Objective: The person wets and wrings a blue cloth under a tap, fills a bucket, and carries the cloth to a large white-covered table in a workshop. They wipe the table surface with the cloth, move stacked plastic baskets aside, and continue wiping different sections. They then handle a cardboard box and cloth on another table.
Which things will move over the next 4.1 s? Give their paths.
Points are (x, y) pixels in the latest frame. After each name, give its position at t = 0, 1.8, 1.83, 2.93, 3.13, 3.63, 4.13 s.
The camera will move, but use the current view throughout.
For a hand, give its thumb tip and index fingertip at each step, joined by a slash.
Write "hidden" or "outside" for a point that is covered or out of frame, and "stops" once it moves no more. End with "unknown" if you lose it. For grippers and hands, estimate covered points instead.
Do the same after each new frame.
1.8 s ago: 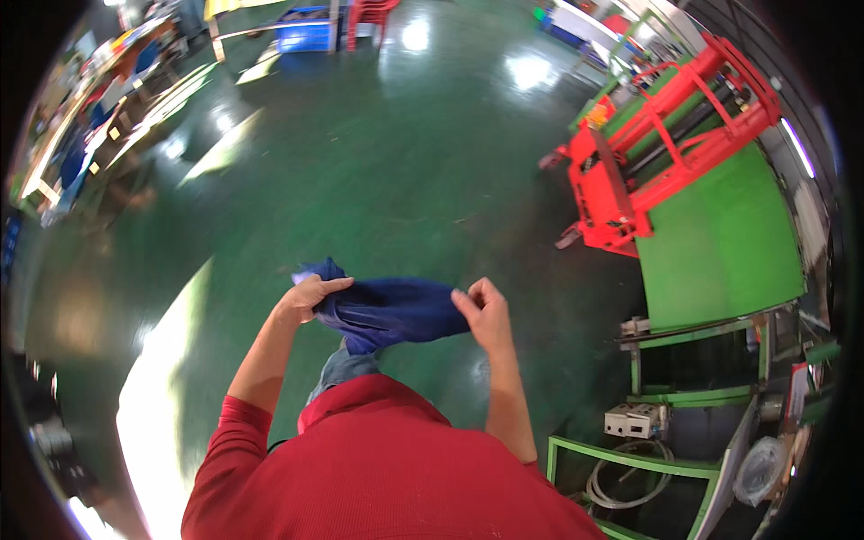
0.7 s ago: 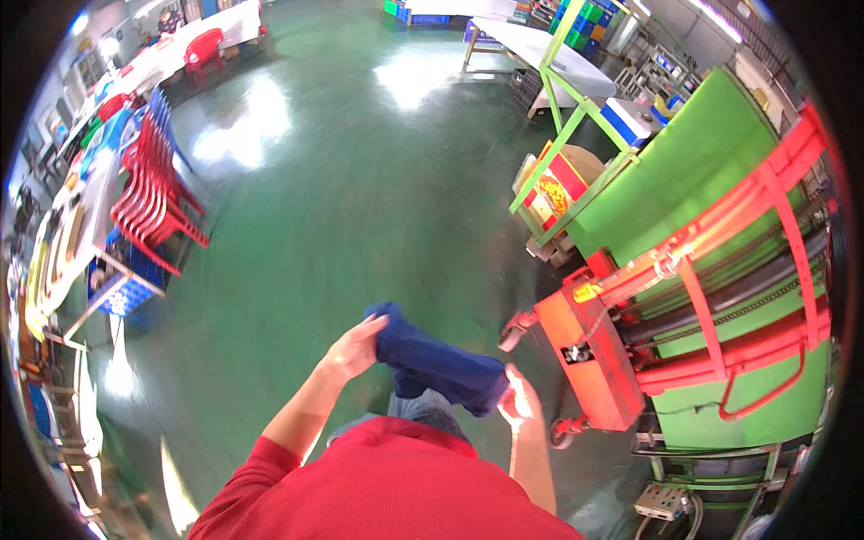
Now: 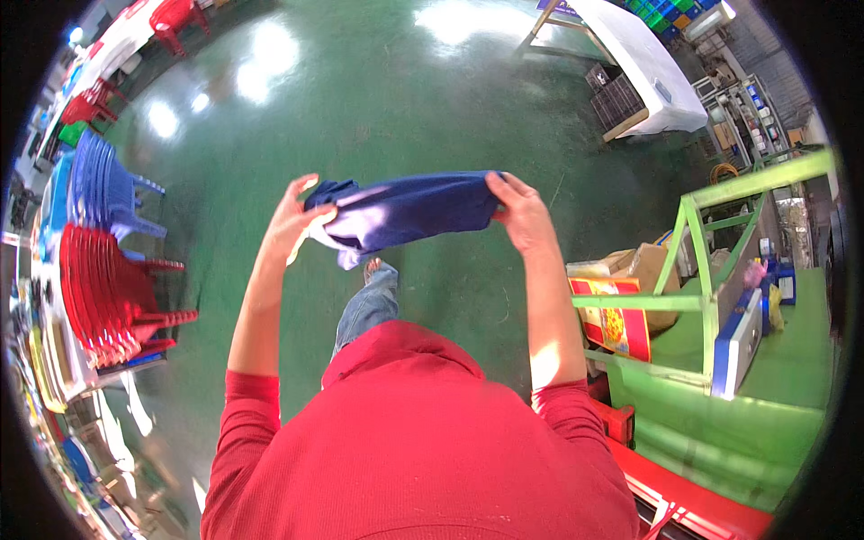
dark blue cloth: (402, 212) outside outside outside outside outside outside
left hand: (333, 207)/(317, 171) outside outside outside outside outside outside
right hand: (496, 177)/(483, 181) outside outside outside outside outside outside

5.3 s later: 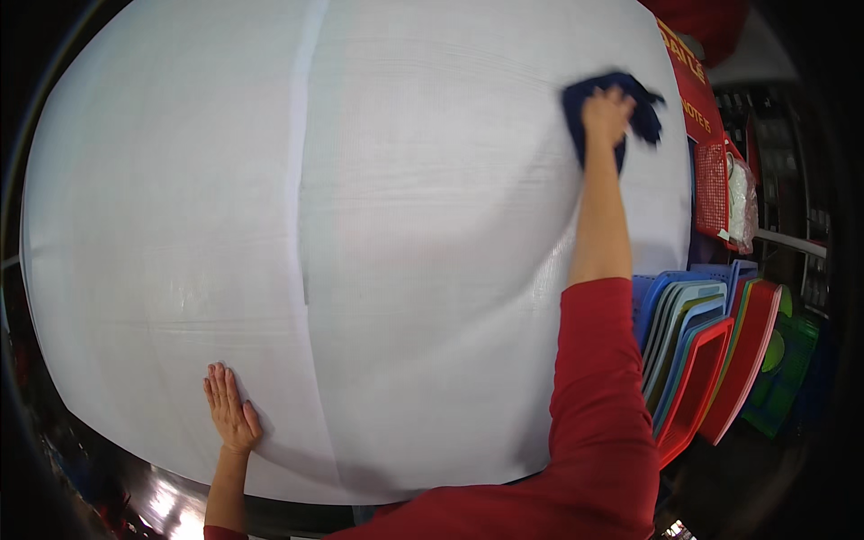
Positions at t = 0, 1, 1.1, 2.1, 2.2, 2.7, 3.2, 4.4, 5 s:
dark blue cloth: (610, 115) (567, 204) (610, 204) (523, 412) (518, 415) (525, 441) (666, 224) (623, 381) (657, 250)
stack of plastic baskets with red top and bright blue bottom: (682, 358) (682, 358) (682, 358) (649, 375) (647, 374) (553, 331) (302, 238) (342, 230) (324, 235)
left hand: (242, 402)/(224, 369) (233, 397)/(214, 365) (233, 397)/(215, 364) (615, 350)/(603, 349) (608, 346)/(601, 344) (323, 340)/(345, 309) (173, 342)/(174, 314) (174, 311)/(180, 284) (183, 335)/(188, 311)
right hand: (569, 86)/(584, 86) (529, 229)/(545, 199) (570, 214)/(589, 195) (504, 423)/(533, 408) (496, 426)/(523, 410) (504, 427)/(506, 411) (667, 219)/(678, 204) (603, 389)/(620, 377) (652, 231)/(665, 217)

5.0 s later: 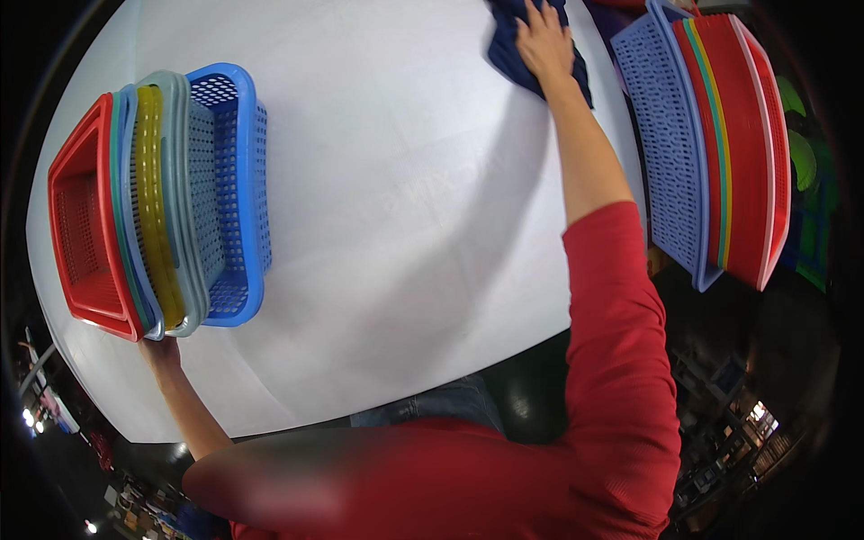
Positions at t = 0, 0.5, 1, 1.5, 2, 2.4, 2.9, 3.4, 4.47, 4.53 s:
dark blue cloth: (537, 47) (419, 357) (572, 102) (410, 378) (332, 388) (193, 125) (200, 411) (117, 370) (82, 334) (69, 307)
stack of plastic baskets with red top and bright blue bottom: (159, 202) (158, 203) (160, 192) (223, 169) (497, 120) stops
left hand: (135, 315)/(141, 300) (127, 308)/(132, 287) (130, 304)/(132, 284) (126, 226)/(141, 205) (235, 165)/(264, 139) (185, 468)/(185, 459) (173, 433)/(161, 426) (169, 446)/(158, 441) (189, 448)/(175, 439) (187, 448)/(175, 438)
right hand: (512, 28)/(521, 6) (428, 368)/(396, 368) (563, 104)/(580, 78) (418, 426)/(413, 405) (358, 424)/(331, 410) (179, 142)/(183, 101) (203, 406)/(195, 415) (129, 368)/(120, 372) (111, 372)/(106, 376) (87, 322)/(79, 320)

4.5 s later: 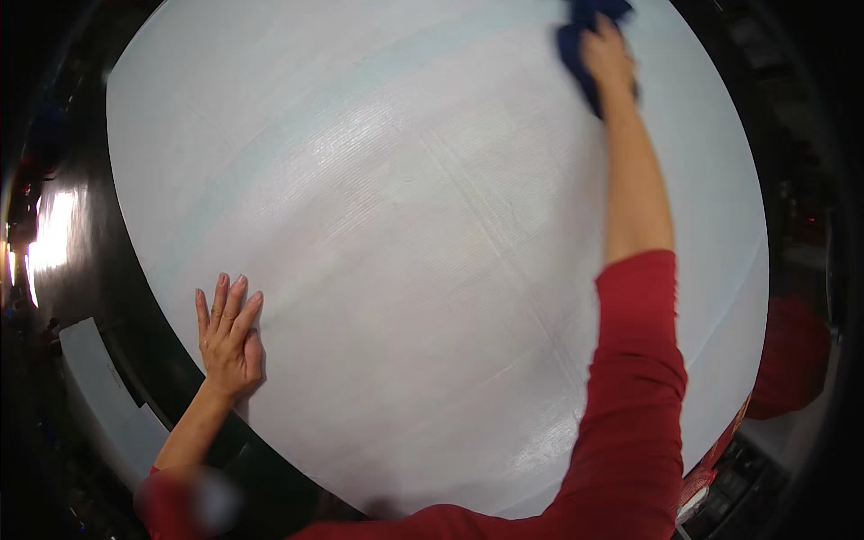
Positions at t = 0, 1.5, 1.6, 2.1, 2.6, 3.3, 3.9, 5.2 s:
dark blue cloth: (594, 47) (214, 292) (259, 364) (446, 506) (433, 486) (637, 322) (166, 163) outside
left hand: (245, 332)/(255, 295) (266, 506)/(248, 496) (267, 506)/(246, 496) (281, 501)/(263, 494) (291, 510)/(277, 502) (172, 366)/(156, 341) (127, 93)/(129, 72) (121, 90)/(128, 72)
right hand: (532, 58)/(534, 30) (185, 291)/(165, 267) (232, 360)/(209, 341) (479, 501)/(460, 495) (449, 501)/(448, 494) (641, 290)/(657, 309) (202, 145)/(183, 129) outside

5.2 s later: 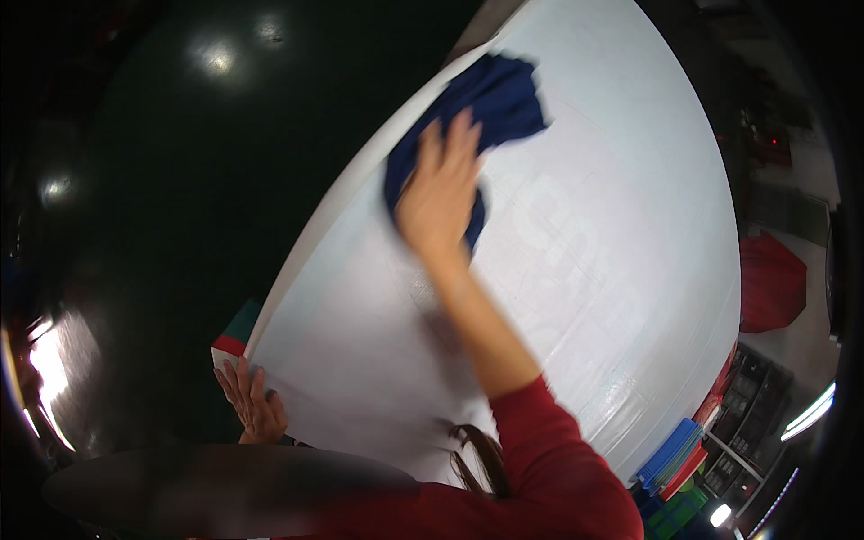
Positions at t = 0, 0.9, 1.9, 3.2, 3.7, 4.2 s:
dark blue cloth: (462, 135) (625, 143) (502, 343) (297, 344) (375, 435) (234, 120)
left hand: (266, 391)/(257, 369) (258, 385)/(249, 354) (276, 368)/(265, 339) (158, 433)/(153, 425) (79, 264)/(83, 256) (169, 51)/(178, 46)
right hand: (417, 173)/(428, 132) (613, 129)/(624, 122) (469, 340)/(501, 329) (283, 378)/(296, 361) (344, 405)/(374, 416) (231, 130)/(259, 98)

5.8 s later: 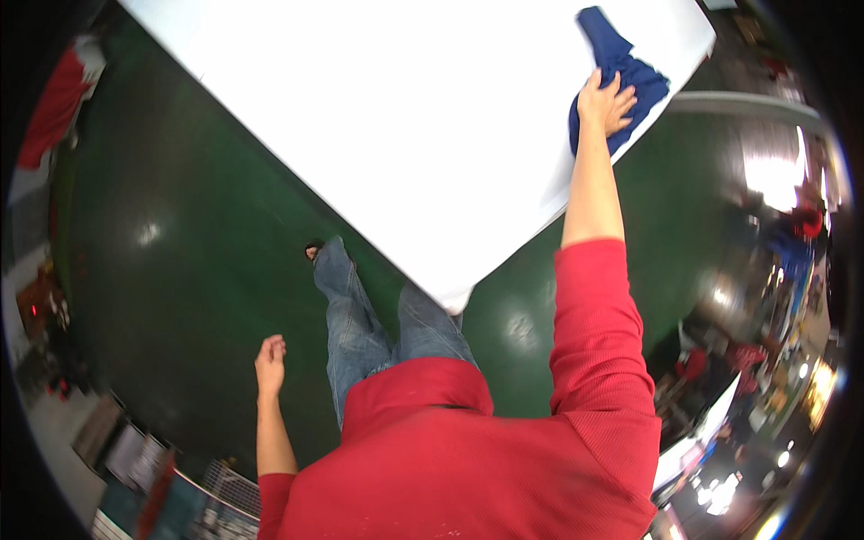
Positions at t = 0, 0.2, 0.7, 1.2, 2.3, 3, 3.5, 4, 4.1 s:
dark blue cloth: (617, 88) (602, 139) (481, 100) outside outside outside outside hidden hidden
left hand: (280, 345)/(281, 339) (262, 359)/(264, 356) (158, 100)/(165, 92) outside outside (154, 0)/outside (150, 9)/outside (141, 4)/outside (136, 5)/outside
right hand: (595, 77)/(617, 78) (580, 131)/(602, 123) (436, 66)/(470, 64) outside outside outside outside/(129, 2) unknown

